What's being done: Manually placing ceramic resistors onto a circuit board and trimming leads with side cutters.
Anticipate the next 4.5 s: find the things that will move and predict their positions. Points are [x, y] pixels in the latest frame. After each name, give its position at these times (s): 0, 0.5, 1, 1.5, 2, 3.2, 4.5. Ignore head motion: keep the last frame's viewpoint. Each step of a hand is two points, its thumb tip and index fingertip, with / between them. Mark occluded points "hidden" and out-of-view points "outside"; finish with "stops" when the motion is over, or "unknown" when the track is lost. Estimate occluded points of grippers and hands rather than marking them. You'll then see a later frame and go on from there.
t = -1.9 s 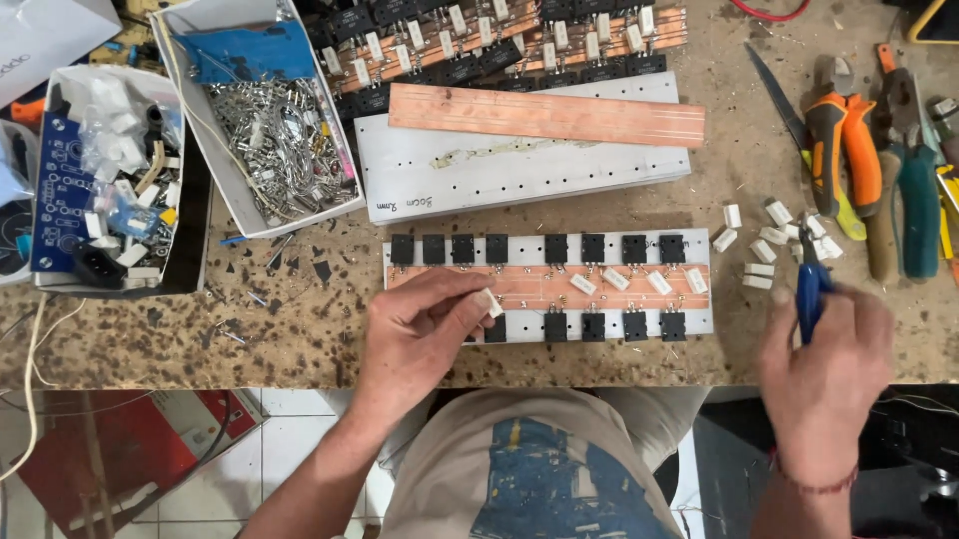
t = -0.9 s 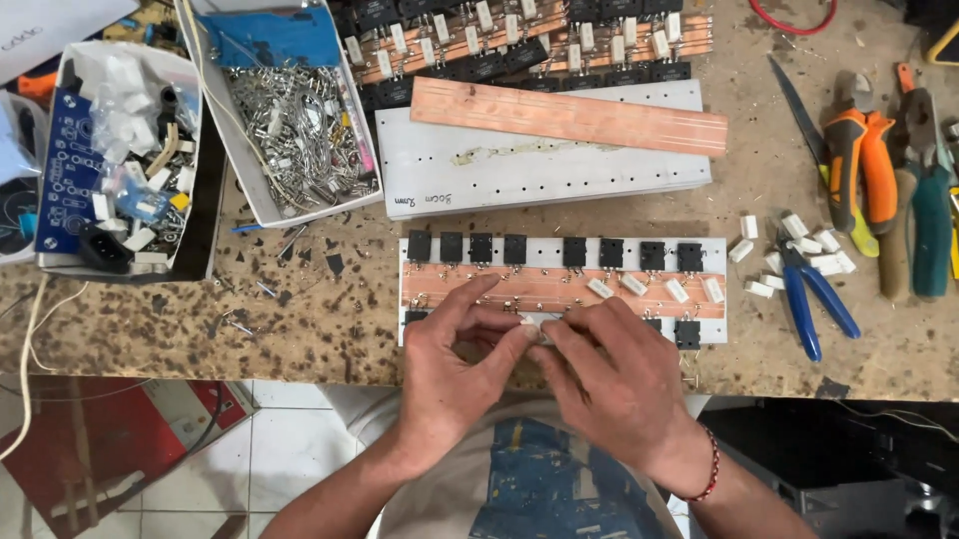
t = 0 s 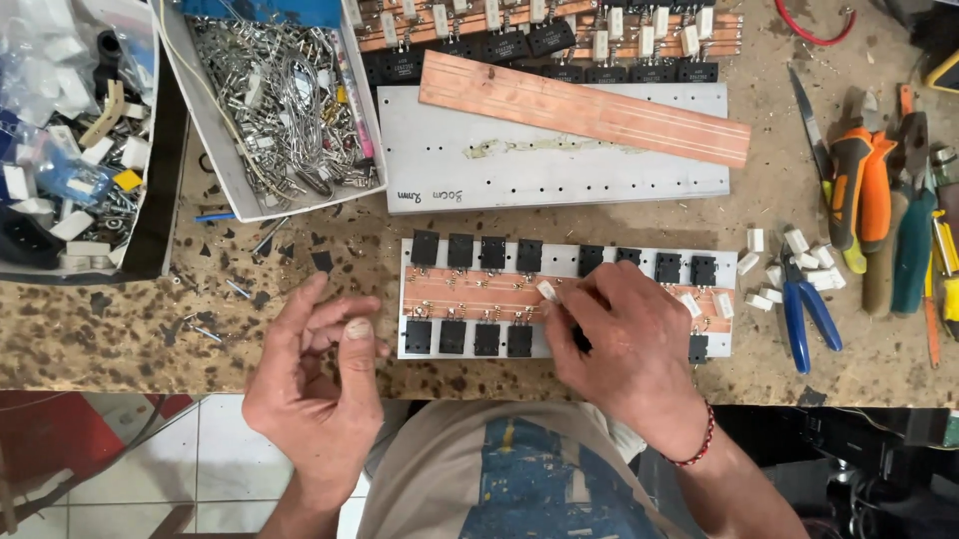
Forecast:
white ceramic resistor: [547, 292] [551, 294] [564, 353] [576, 348] [551, 296] [560, 299] [566, 286]
left hand: [359, 320]/[323, 279] [394, 322]/[375, 282] [544, 348]/[546, 347] [562, 339]/[566, 346] [384, 305]/[375, 279] [509, 315]/[531, 288] [197, 391]/[132, 379]
right hand: [552, 290]/[562, 305] [553, 290]/[560, 296] [567, 365]/[579, 356] [576, 348]/[584, 346] [550, 292]/[568, 315] [726, 316]/[729, 305] [562, 305]/[578, 282]

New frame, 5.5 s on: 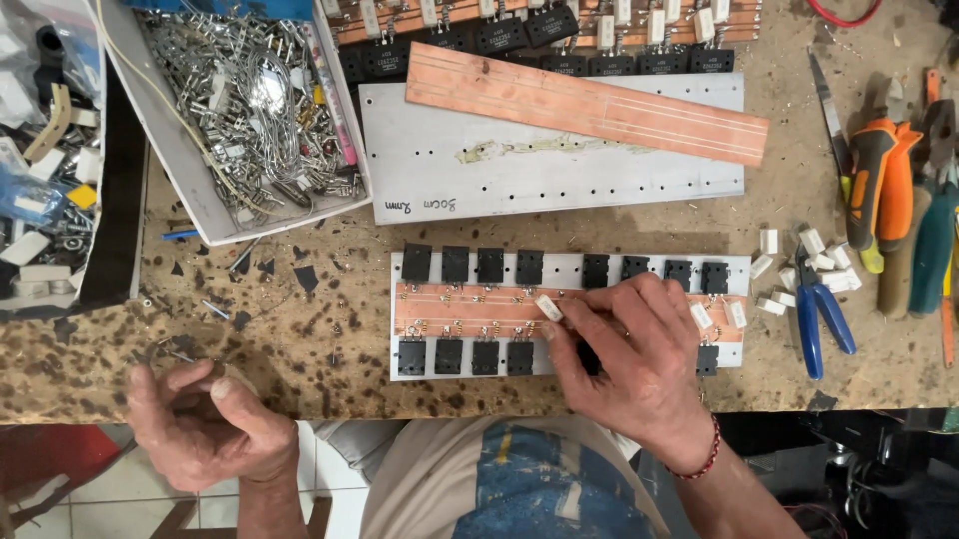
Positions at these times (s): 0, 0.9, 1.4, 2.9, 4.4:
white ceramic resistor: [772, 307] [772, 307] [772, 307] [764, 348] [549, 456]
left hand: [211, 385]/[136, 372] [548, 328]/[589, 294] [551, 329]/[581, 299] [647, 441]/[653, 387] [545, 458]/[542, 432]
right hand: [543, 313]/[559, 306] [843, 362]/[846, 359] [858, 352]/[865, 349] [766, 365]/[773, 345] [580, 479]/[567, 463]

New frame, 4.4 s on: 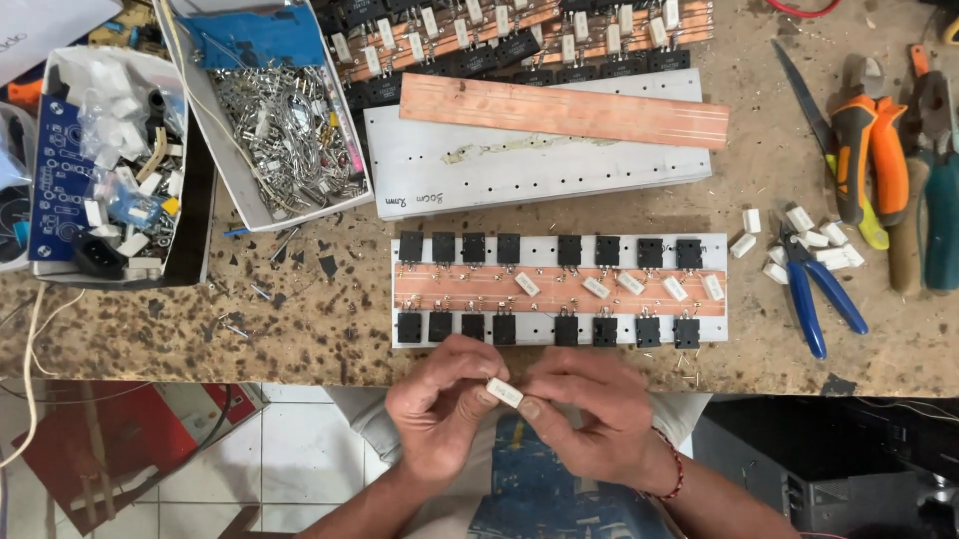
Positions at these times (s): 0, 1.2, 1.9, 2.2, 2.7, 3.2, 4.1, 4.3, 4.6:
blue-handled side cutters: [809, 280] [809, 280] [809, 280] [809, 280] [809, 280] [809, 280] [809, 280] [813, 283] [877, 295]
white ceramic resistor: [505, 392] [511, 383] [514, 361] [518, 365] [526, 365] [520, 371] [549, 380] [599, 372] [627, 370]
left hand: [499, 391]/[493, 367] [504, 385]/[507, 361] [516, 376]/[514, 335] [519, 380]/[520, 337] [522, 379]/[523, 334] [506, 390]/[514, 341] [555, 398]/[561, 359] [610, 390]/[620, 348] [646, 381]/[666, 348]
right hand: [521, 402]/[517, 396] [517, 399]/[519, 387] [529, 392]/[529, 383] [537, 397]/[536, 385] [554, 366]/[545, 330] [535, 357]/[530, 352] [790, 315]/[793, 304] [783, 311]/[855, 281] [857, 318]/[881, 313]

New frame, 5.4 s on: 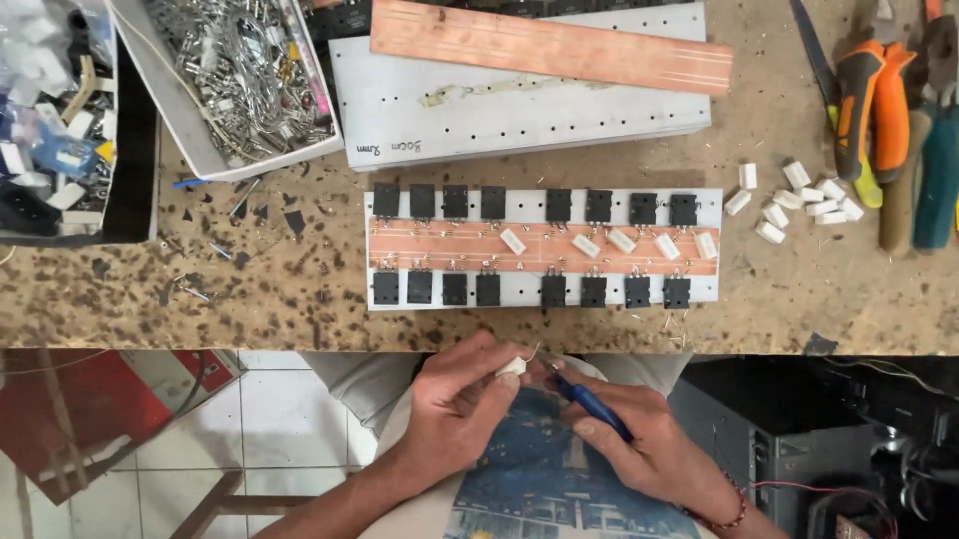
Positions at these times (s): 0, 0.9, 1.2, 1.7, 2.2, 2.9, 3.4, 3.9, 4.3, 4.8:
blue-handled side cutters: [590, 404] [584, 393] [587, 411] [589, 412] [649, 429] [598, 407] [599, 406] [588, 410] [587, 414] [571, 405]
white ceramic resistor: [512, 368] [519, 364] [524, 375] [538, 411] [544, 390] [535, 377] [534, 376] [525, 377] [526, 371] [526, 354]
left hand: [513, 376]/[526, 344] [521, 370]/[536, 345] [524, 384]/[541, 355] [539, 412]/[556, 388] [547, 404]/[563, 368] [511, 375]/[537, 355] [516, 373]/[533, 357] [498, 364]/[532, 361] [492, 361]/[527, 355] [494, 361]/[522, 340]
right hand: [578, 419]/[555, 416] [585, 406]/[563, 411] [576, 423]/[590, 431] [608, 421]/[610, 469] [621, 439]/[615, 435] [582, 431]/[589, 407] [583, 429]/[589, 410] [571, 427]/[589, 418] [570, 429]/[579, 426] [555, 420]/[556, 424]

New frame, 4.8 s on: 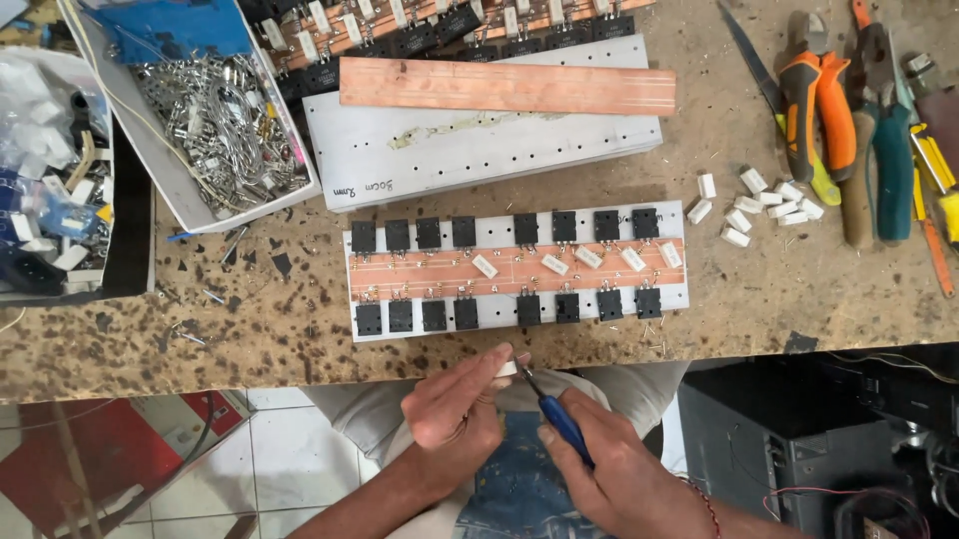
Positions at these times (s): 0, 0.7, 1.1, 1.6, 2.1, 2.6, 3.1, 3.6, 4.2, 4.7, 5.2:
blue-handled side cutters: [557, 416] [766, 254] [768, 244] stops
white ceramic resistor: [506, 368] [475, 368] [426, 360] [438, 366] [422, 275] [421, 273] [393, 334] [405, 288] [413, 255] stops
left hand: [478, 378]/[500, 355] [475, 381]/[483, 350] [401, 345]/[421, 335] [440, 361]/[436, 343] [300, 328]/[288, 314] [299, 321]/[294, 307] [398, 334]/[400, 325] [387, 299]/[391, 279] [293, 305]/[273, 280] [299, 303]/[279, 282] [291, 293]/[275, 270]
right hand: [542, 431]/[545, 436] [731, 259]/[775, 268] [749, 282]/[763, 275] [447, 369]/[453, 359] [443, 279]/[447, 282] [439, 279]/[444, 277] [413, 353]/[421, 340] [423, 295]/[433, 298] [427, 256]/[439, 269] [433, 265]/[443, 262] [435, 264]/[437, 268]

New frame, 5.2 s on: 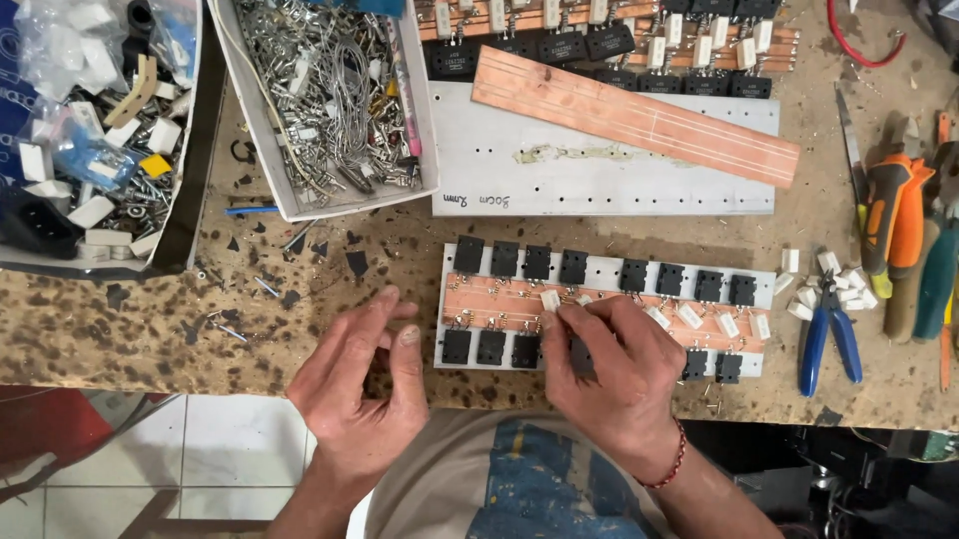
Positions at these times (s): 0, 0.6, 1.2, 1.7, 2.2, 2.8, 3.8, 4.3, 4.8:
white ceramic resistor: [550, 301] [554, 309] [554, 307] [577, 330] [591, 375] [561, 329] [560, 314] stops
left hand: [405, 322]/[392, 292] [488, 335]/[521, 314] [509, 306]/[556, 310] [531, 314]/[572, 333] [539, 354]/[576, 392] [533, 326]/[578, 337] [545, 310]/[571, 309] [552, 309]/[575, 296] [306, 361]/[289, 336]
right hand: [555, 308]/[560, 315] [629, 334]/[623, 322] [687, 376]/[683, 375] [658, 386]/[666, 375] [605, 383]/[604, 372] [667, 363]/[671, 360] [684, 380]/[685, 374] [680, 396]/[683, 390] [582, 334]/[590, 323]

